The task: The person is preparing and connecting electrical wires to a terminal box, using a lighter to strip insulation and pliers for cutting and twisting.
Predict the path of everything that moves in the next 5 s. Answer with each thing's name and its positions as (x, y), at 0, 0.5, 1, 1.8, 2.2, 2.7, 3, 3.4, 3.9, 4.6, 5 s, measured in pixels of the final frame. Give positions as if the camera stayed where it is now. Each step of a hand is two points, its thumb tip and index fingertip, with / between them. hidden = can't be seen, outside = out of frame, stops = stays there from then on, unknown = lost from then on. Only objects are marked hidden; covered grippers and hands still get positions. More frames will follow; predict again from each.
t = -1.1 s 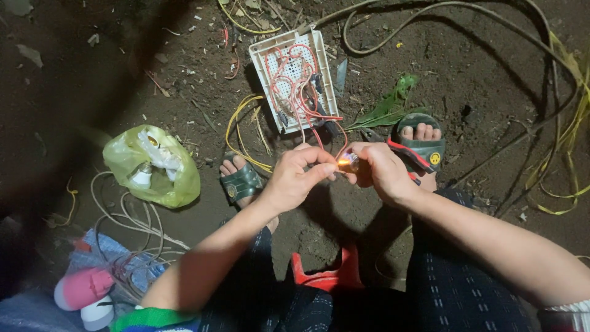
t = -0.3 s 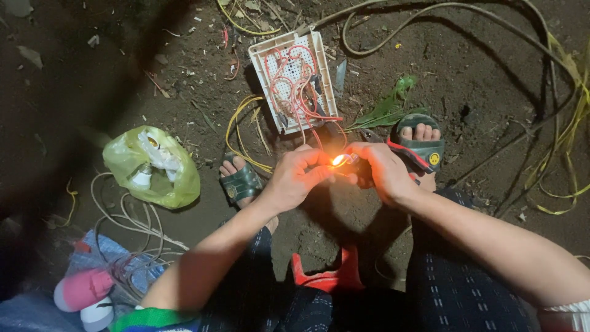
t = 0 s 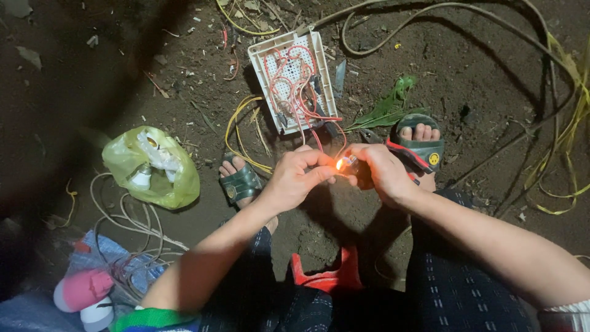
orange lighter: (359, 166) (360, 165) (364, 168) (458, 107) stops
red-handled pliers: (403, 153) (403, 153) (403, 153) (383, 147) (413, 153) (364, 167) (352, 168) (353, 171) (352, 171) (357, 161) (353, 167)
red and white wires: (330, 165) (331, 164) (334, 166) (330, 161) (326, 157) (327, 158) (323, 154) stops
left hand: (338, 170)/(335, 176) (338, 169)/(335, 175) (340, 170)/(338, 175) (327, 165)/(331, 166) (319, 159)/(325, 160) (320, 159)/(326, 161) (320, 163)/(323, 168) (323, 169)/(322, 175) (329, 169)/(331, 177) (328, 162)/(316, 176) (337, 175)/(325, 172)
right hand: (353, 155)/(339, 164) (359, 153)/(345, 161) (355, 155)/(345, 159) (398, 166)/(398, 158) (406, 200)/(420, 186) (365, 202)/(343, 163) (364, 199)/(341, 163) (358, 185)/(355, 181) (360, 186)/(357, 182) (372, 170)/(368, 168) (372, 183)/(360, 171)

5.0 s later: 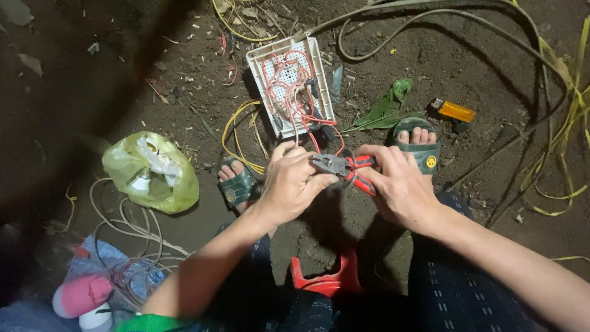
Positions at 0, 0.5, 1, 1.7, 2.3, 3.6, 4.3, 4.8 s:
red-handled pliers: (351, 170) (351, 158) (392, 125) (390, 131) (388, 137) stops
red and white wires: (321, 158) (316, 153) (322, 153) (325, 160) (331, 165) (332, 168) (329, 164) (332, 169)
left hand: (335, 178)/(323, 174) (334, 167)/(323, 173) (332, 162)/(330, 149) (321, 156)/(324, 153) (337, 174)/(331, 170) (340, 180)/(334, 177) (329, 169)/(327, 168) (338, 179)/(338, 176)
right hand: (370, 185)/(358, 174) (365, 171)/(360, 164) (404, 152)/(398, 142) (344, 145)/(335, 141) (342, 167)/(352, 181) (350, 175)/(360, 191) (367, 175)/(367, 186) (345, 183)/(360, 188)

